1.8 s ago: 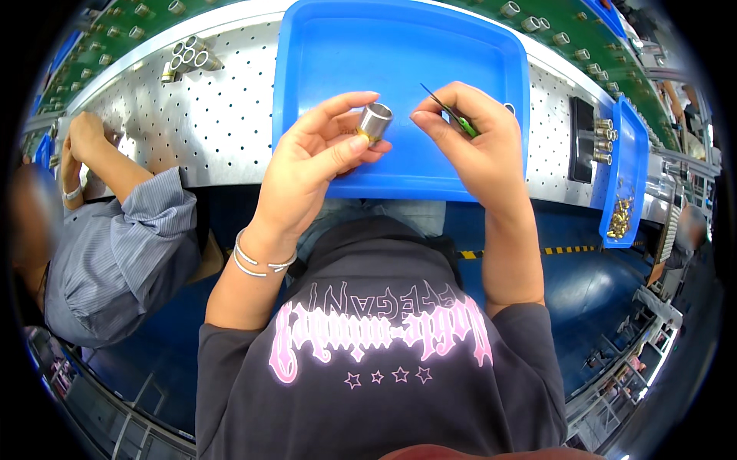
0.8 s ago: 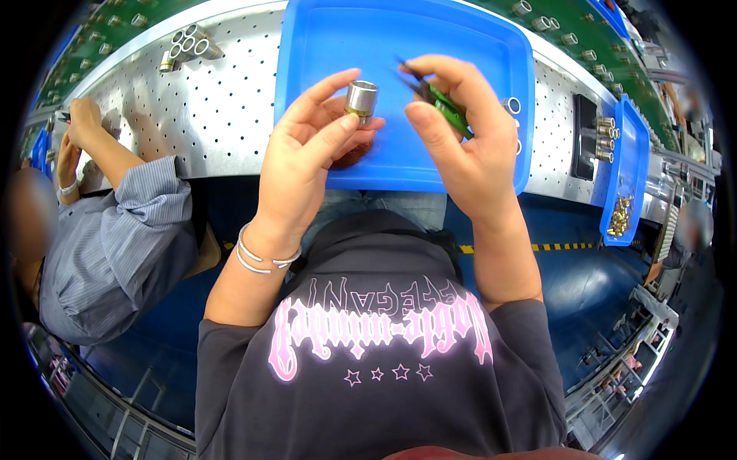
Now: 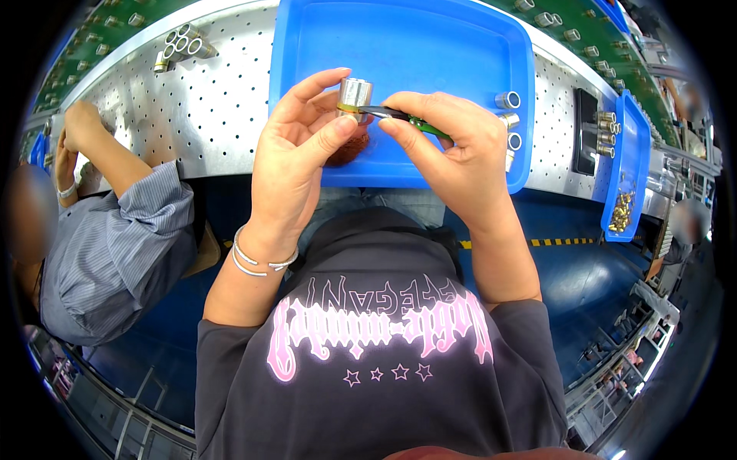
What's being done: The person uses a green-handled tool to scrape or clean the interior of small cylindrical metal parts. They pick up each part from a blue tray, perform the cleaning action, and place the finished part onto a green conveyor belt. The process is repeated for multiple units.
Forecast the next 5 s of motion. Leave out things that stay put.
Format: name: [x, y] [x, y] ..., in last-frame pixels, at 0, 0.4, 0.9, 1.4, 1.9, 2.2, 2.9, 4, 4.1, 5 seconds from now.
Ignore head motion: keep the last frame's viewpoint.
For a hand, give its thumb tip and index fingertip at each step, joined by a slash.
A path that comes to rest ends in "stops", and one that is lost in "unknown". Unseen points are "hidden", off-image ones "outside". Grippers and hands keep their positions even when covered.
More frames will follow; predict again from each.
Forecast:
green-handled snips: [412, 121] [403, 117] [422, 114] [438, 101] [427, 124] [450, 122] [458, 94] [421, 119] [421, 118] outside
steel and brass cylindrical fitting: [355, 98] [351, 96] [357, 98] [362, 98] [367, 104] [370, 110] [355, 98] [365, 97] [366, 95] outside
left hand: [354, 118]/[345, 72] [349, 113]/[347, 70] [349, 107]/[355, 72] [351, 108]/[356, 71] [367, 122]/[369, 80] [369, 126]/[377, 83] [360, 114]/[360, 75] [374, 116]/[359, 67] [373, 116]/[359, 66] [227, 52]/[220, 34]
right hand: [388, 125]/[396, 108] [373, 127]/[381, 104] [392, 112]/[397, 94] [401, 102]/[406, 89] [411, 119]/[406, 98] [416, 112]/[417, 96] [423, 96]/[432, 74] [396, 121]/[400, 106] [397, 120]/[401, 105] outside

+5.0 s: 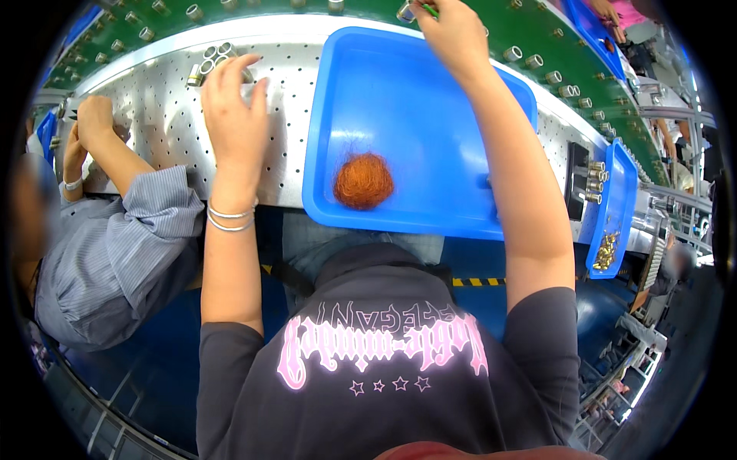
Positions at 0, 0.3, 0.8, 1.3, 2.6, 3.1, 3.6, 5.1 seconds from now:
green-handled snips: [428, 8] [413, 12] [433, 175] [449, 191] [454, 198] [454, 197] [435, 205] [447, 185]
steel and brass cylindrical fitting: [408, 11] [395, 11] [468, 57] stops
steel and brass cylindrical fitting: [236, 79] [230, 79] [399, 173] [409, 197] [404, 215] [402, 208] [400, 200] [422, 217]
left hand: [264, 81]/[259, 62] [236, 84]/[229, 81] [380, 164]/[376, 141] [399, 178]/[399, 156] [397, 206]/[402, 163] [399, 204]/[398, 168] [393, 197]/[397, 166] [398, 214]/[407, 157]
right hand: [411, 10]/[417, 7] [401, 14]/[404, 8] [411, 170]/[397, 146] [420, 188]/[420, 177] [412, 192]/[411, 180] [411, 195]/[409, 183] [400, 204]/[398, 186] [429, 190]/[429, 174]

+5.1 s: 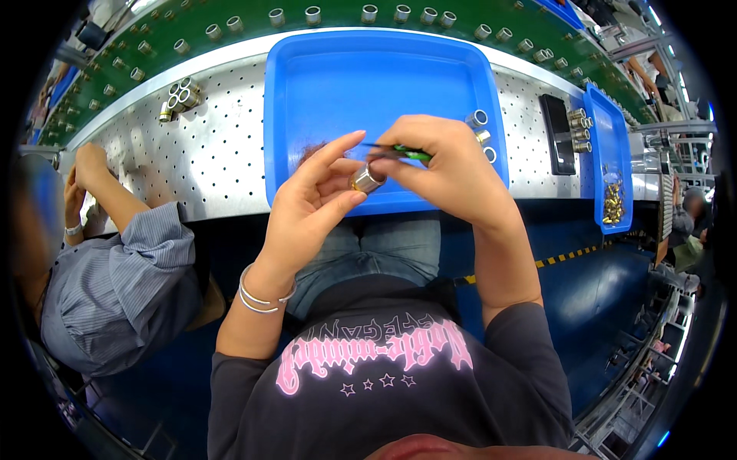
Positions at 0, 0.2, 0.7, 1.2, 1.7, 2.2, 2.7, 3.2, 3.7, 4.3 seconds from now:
green-handled snips: [403, 152] [425, 149] [418, 156] [416, 157] [412, 155] [385, 159] [391, 163] [376, 161] [342, 158] [354, 158]
steel and brass cylindrical fitting: [367, 177] [349, 161] [347, 153] [349, 157] [354, 165] [331, 144] [340, 149] [335, 145] [311, 134] [315, 135]
left hand: [361, 193]/[358, 136] [349, 178]/[347, 137] [341, 169]/[343, 128] [341, 169]/[344, 130] [356, 180]/[353, 138] [331, 161]/[324, 121] [343, 168]/[330, 127] [334, 162]/[329, 122] [310, 155]/[299, 117] [315, 154]/[311, 118]
right hand: [385, 161]/[382, 146] [394, 155]/[398, 148] [381, 157]/[385, 153] [375, 159]/[378, 153] [368, 160]/[371, 149] [367, 168]/[373, 147] [372, 169]/[375, 152] [355, 174]/[359, 150] [346, 162]/[358, 148] [353, 162]/[368, 147]

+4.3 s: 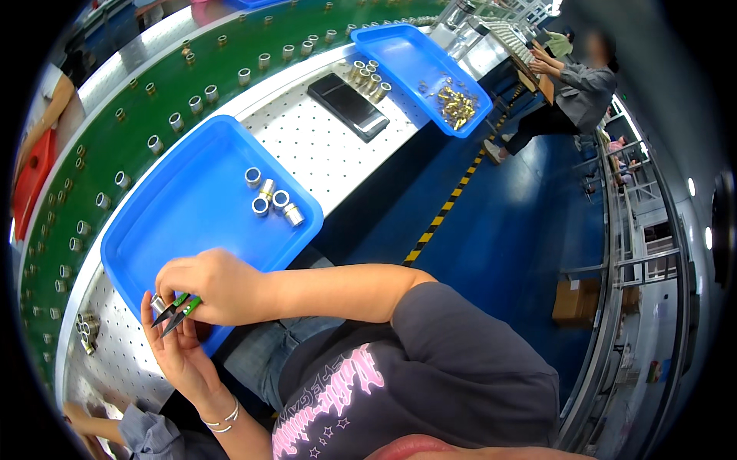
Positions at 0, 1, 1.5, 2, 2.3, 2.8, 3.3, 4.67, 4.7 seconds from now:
green-handled snips: [177, 312] [206, 285] [208, 273] [195, 285] [197, 284] [198, 284] [178, 245] [93, 287] [99, 276]
steel and brass cylindrical fitting: [158, 305] [207, 263] [217, 267] [194, 271] [197, 263] [203, 249] [209, 235] [195, 107] [195, 107]
steel and brass cylindrical fitting: [87, 333] [87, 333] [87, 333] [87, 333] [87, 333] [87, 333] [87, 333] [90, 313] [96, 308]
left hand: [165, 321]/[149, 293] [186, 306]/[168, 275] [188, 311]/[175, 279] [174, 312]/[152, 286] unknown
right hand: [181, 312]/[177, 298] [202, 292]/[184, 284] [202, 286]/[183, 272] [192, 300]/[183, 284] [192, 300]/[183, 286] [191, 297]/[185, 286] [168, 265]/[165, 260] [91, 308]/[90, 304] [96, 305]/[95, 300]

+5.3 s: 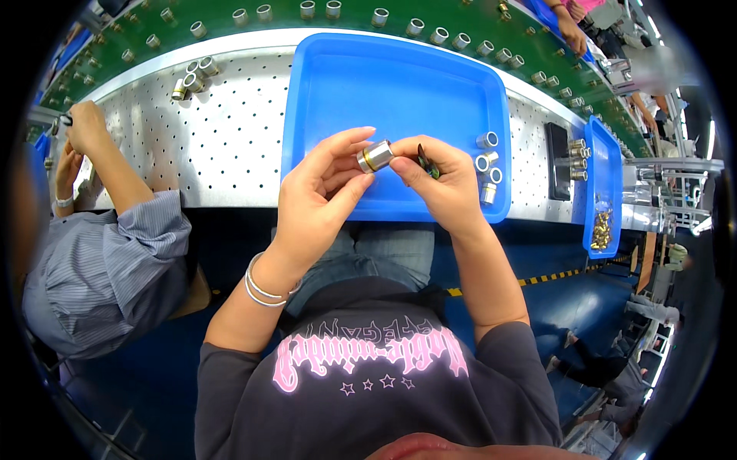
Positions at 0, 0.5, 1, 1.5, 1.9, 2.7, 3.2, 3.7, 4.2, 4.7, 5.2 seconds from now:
green-handled snips: [427, 163] [445, 169] [460, 163] [394, 192] [405, 173] [449, 189] [452, 184] [446, 162] [464, 177] [454, 172] [433, 148]
steel and brass cylindrical fitting: [375, 156] [379, 164] [381, 169] hidden hidden [378, 146] [386, 150] [402, 178] [387, 162] [385, 159] [375, 148]
left hand: [371, 176]/[368, 131] [370, 180]/[366, 129] [376, 187]/[369, 136] [362, 186]/[363, 142] [351, 165]/[345, 131] [363, 164]/[357, 125] [376, 169]/[362, 117] [389, 194]/[389, 143] [378, 177]/[378, 138] [378, 171]/[378, 135] [369, 163]/[368, 128]
right hand: [393, 166]/[387, 157] [406, 160]/[409, 148] [411, 169]/[409, 170] [379, 182]/[382, 169] [384, 172]/[384, 174] [413, 177]/[409, 178] [418, 178]/[419, 171] [427, 166]/[427, 156] [425, 173]/[437, 165] [409, 173]/[419, 162] [407, 155]/[413, 134]

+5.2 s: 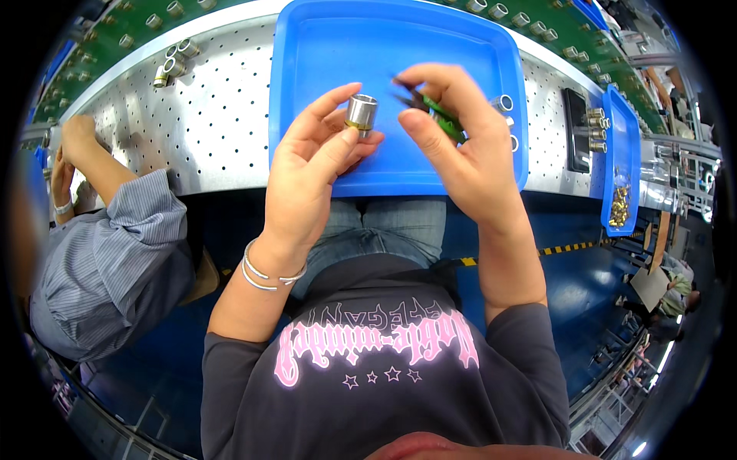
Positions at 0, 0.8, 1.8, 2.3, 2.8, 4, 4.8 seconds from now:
green-handled snips: [433, 110] [415, 133] [412, 129] [422, 131] [431, 129] [436, 134] [445, 121]
left hand: [358, 131]/[357, 92] [362, 131]/[352, 87] [349, 123]/[355, 89] [352, 126]/[355, 87] [351, 125]/[354, 90] [357, 139]/[360, 93] [364, 143]/[371, 100]
right hand: [401, 120]/[408, 95] [395, 138]/[398, 120] [397, 131]/[397, 111] [406, 133]/[401, 111] [402, 127]/[400, 107] [407, 130]/[404, 108] [411, 115]/[420, 98]

